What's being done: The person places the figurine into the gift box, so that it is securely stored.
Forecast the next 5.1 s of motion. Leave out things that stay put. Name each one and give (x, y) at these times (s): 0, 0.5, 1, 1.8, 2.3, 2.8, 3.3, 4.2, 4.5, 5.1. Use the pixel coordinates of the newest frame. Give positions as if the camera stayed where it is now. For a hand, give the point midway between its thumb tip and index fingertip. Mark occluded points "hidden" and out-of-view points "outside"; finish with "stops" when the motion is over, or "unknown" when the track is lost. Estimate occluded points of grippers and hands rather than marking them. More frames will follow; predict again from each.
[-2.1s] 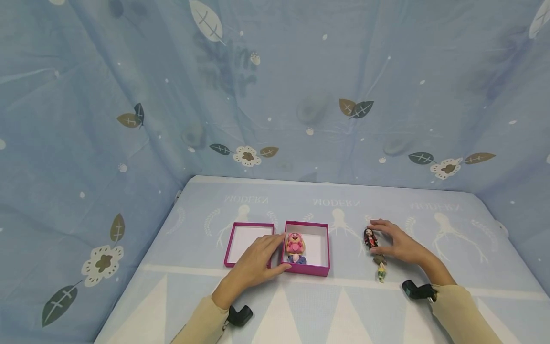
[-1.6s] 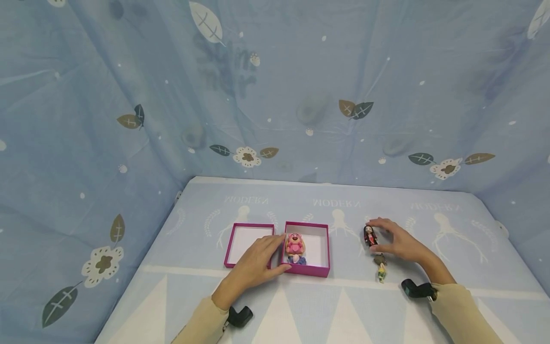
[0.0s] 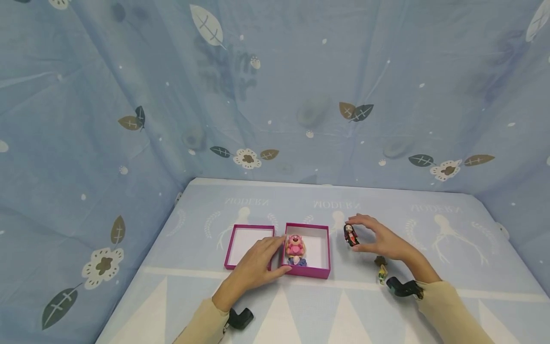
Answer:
black-haired girl figurine: (351, 235) (341, 237) (330, 237) (318, 239) (310, 241) (308, 242) (309, 243) (312, 251) stops
right hand: (348, 236) (338, 238) (325, 238) (314, 240) (306, 243) (304, 245) (305, 245) (307, 249) (307, 249) (308, 244)

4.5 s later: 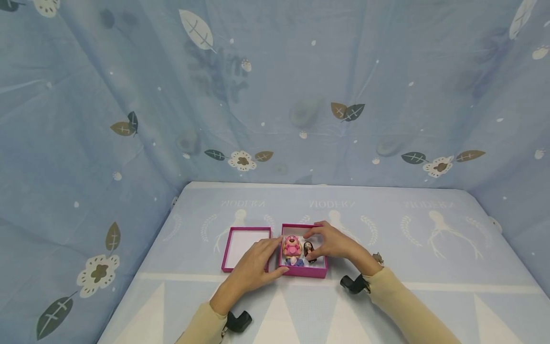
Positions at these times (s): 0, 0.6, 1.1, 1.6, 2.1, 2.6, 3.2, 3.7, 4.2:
small yellow figurine with gray-brown hair: (378, 259) (378, 259) (378, 259) (378, 259) (378, 259) (378, 259) (378, 259) (373, 268) (372, 268)
right hand: (304, 250) (303, 244) (315, 239) (337, 240) (346, 246) (360, 259) (370, 266) stops

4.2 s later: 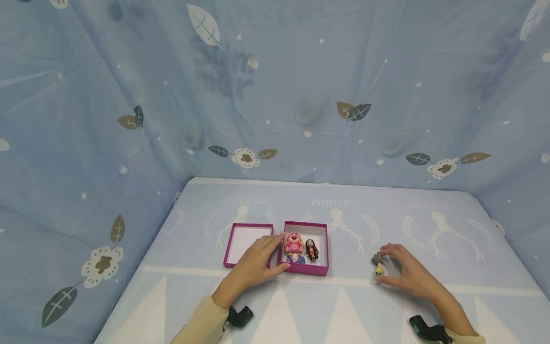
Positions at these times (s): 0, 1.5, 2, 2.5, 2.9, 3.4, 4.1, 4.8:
small yellow figurine with gray-brown hair: (378, 265) (352, 247) (332, 242) (323, 243) (317, 246) (317, 247) (318, 250) (314, 250)
right hand: (375, 268) (347, 251) (326, 245) (316, 247) (311, 250) stops

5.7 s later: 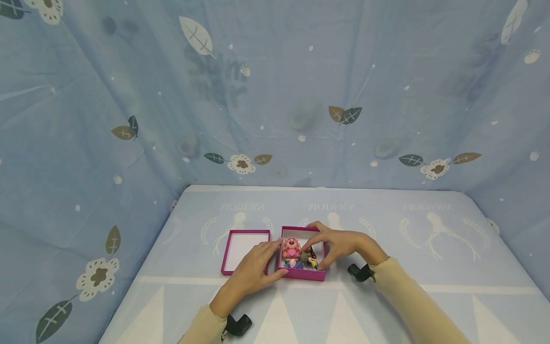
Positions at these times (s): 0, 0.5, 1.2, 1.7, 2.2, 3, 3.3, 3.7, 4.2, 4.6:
right hand: (307, 262) (307, 262) (307, 263) (308, 262) (307, 252) (303, 259) (296, 264) (284, 265) (251, 268) (254, 261)

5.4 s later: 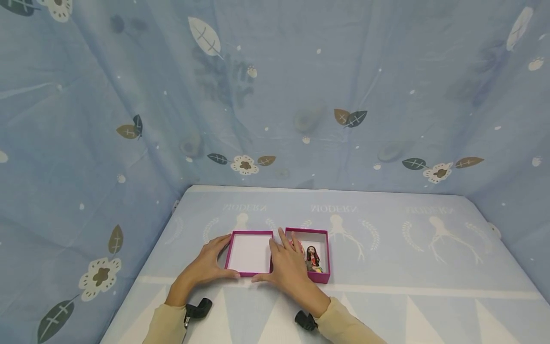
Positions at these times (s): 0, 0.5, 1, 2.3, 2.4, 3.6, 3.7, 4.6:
magenta gift box lid: (249, 254) (249, 254) (247, 247) (285, 218) (289, 214) (304, 202) stops
left hand: (232, 256) (233, 257) (231, 250) (269, 223) (274, 219) (285, 209) stops
right hand: (259, 261) (258, 260) (259, 255) (300, 225) (306, 222) (320, 211) stops

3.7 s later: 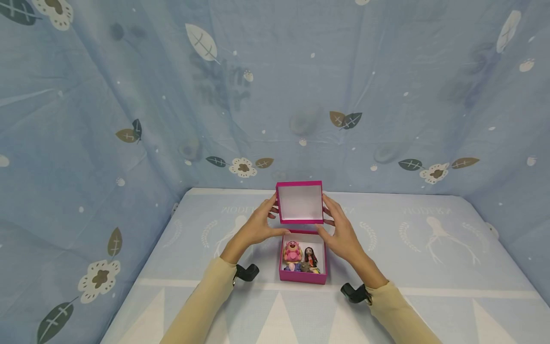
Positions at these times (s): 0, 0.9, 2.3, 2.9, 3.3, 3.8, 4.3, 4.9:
magenta gift box lid: (300, 203) (298, 201) (299, 208) (300, 211) (300, 216) (298, 221) (299, 227) (301, 232)
left hand: (282, 211) (280, 214) (280, 212) (280, 218) (279, 225) (278, 230) (278, 235) (280, 242)
right hand: (317, 211) (316, 211) (317, 216) (319, 222) (320, 228) (319, 233) (319, 239) (321, 247)

